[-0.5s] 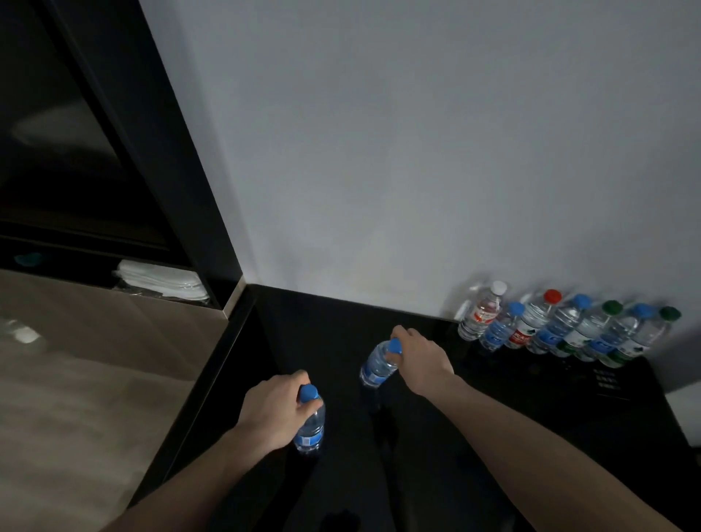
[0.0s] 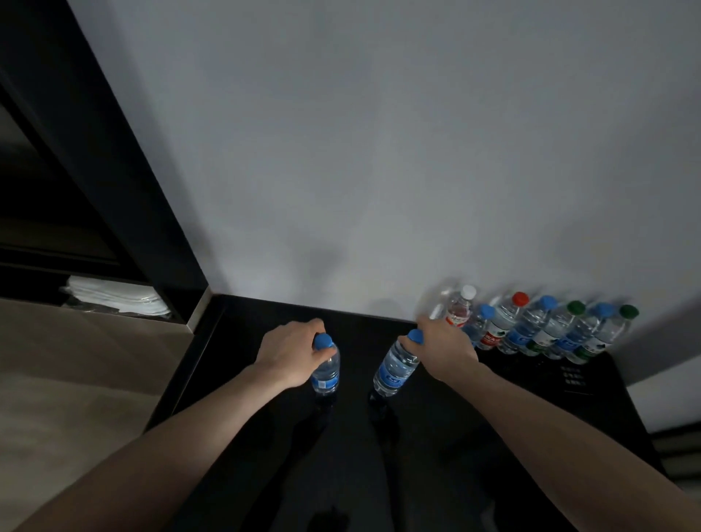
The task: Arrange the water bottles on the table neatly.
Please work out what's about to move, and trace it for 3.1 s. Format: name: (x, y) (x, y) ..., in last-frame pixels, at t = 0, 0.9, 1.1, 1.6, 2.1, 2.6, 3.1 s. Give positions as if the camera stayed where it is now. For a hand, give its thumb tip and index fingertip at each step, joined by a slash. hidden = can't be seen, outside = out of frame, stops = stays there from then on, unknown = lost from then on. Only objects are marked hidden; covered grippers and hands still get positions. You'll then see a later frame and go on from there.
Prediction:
blue-capped water bottle with blue label: (325, 366) (385, 309) (388, 306) (401, 301) (411, 301) stops
blue-capped water bottle with blue label: (398, 364) (433, 318) (430, 311) (431, 307) (432, 303) stops
left hand: (335, 345)/(320, 340) (380, 294)/(388, 284) (380, 294)/(395, 279) (394, 289)/(407, 278) (412, 286)/(420, 274) (413, 286)/(423, 272) (402, 294)/(420, 274)
right hand: (401, 335)/(421, 336) (433, 294)/(450, 294) (432, 288)/(450, 289) (433, 287)/(446, 286) (434, 284)/(447, 283) (435, 280)/(451, 288) (459, 301)/(456, 282)

